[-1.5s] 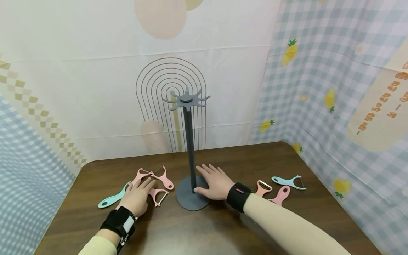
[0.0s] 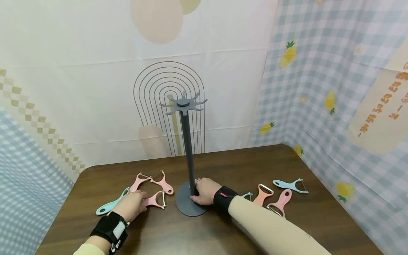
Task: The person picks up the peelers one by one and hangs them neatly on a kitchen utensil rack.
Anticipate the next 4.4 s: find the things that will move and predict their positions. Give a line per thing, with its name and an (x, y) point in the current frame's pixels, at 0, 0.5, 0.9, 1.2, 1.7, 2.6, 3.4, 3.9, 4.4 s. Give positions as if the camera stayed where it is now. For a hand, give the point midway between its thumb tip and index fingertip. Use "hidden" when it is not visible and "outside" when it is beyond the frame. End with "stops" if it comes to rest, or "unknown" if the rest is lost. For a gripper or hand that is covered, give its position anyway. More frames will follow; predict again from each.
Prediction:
pink Y-shaped peeler: (152, 200) (152, 202) (150, 191) (148, 182) (150, 175) (154, 148) (166, 111) (167, 107) (171, 113)
left hand: (148, 204) (146, 210) (147, 200) (149, 190) (152, 178) (158, 151) (171, 114) (173, 109) (176, 114)

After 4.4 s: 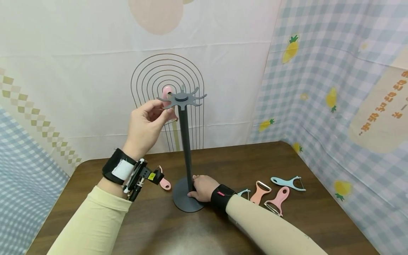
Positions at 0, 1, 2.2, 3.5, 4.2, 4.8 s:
pink Y-shaped peeler: (163, 182) (163, 182) (163, 184) (164, 184) (150, 147) (150, 118)
left hand: (174, 109) (164, 176) (163, 185) (162, 184) (152, 150) (153, 123)

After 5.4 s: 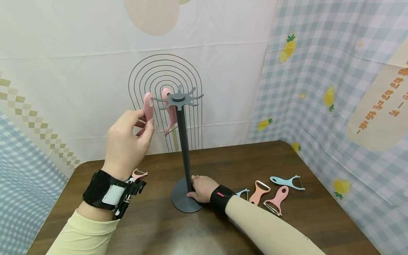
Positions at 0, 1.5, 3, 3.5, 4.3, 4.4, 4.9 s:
pink Y-shaped peeler: (149, 115) (160, 116) (164, 118) stops
left hand: (152, 119) (161, 122) (107, 201) (105, 205) (103, 208) stops

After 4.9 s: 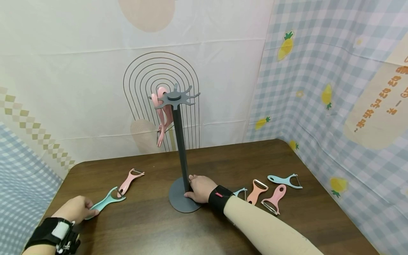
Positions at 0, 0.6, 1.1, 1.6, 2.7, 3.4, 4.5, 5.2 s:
teal Y-shaped peeler: (105, 202) (102, 187) (105, 179) (113, 170) (141, 137) (152, 130) (158, 130) (166, 127)
left hand: (97, 212) (95, 191) (100, 176) (109, 164) (131, 121) (141, 107) (153, 108) (142, 118)

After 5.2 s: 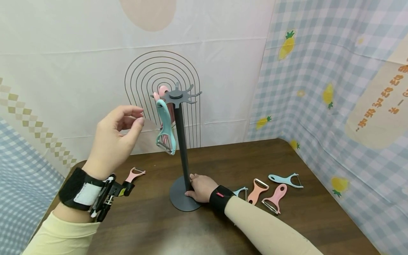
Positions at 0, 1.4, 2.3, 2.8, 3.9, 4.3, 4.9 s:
pink Y-shaped peeler: (131, 177) (131, 178) (132, 180) (135, 174) (165, 111) (173, 101) (177, 98)
left hand: (144, 116) (130, 183) (130, 191) (131, 180) (167, 101) (167, 93) (173, 90)

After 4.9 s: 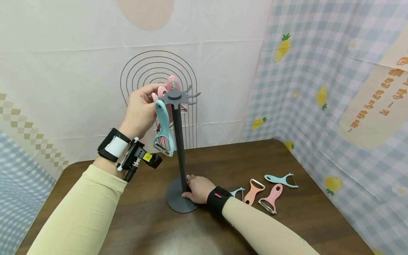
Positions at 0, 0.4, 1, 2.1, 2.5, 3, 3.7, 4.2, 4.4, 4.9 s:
pink Y-shaped peeler: (175, 99) (175, 100) (175, 98) (178, 100) (179, 104) (182, 109) stops
light blue Y-shaped peeler: (235, 192) (235, 192) (235, 192) (235, 192) (235, 192) (235, 192) (235, 192) (235, 192) (226, 196) (221, 196)
left hand: (170, 91) (170, 93) (170, 89) (171, 90) (169, 96) (158, 116) (166, 169) (189, 184) (192, 187) (194, 190)

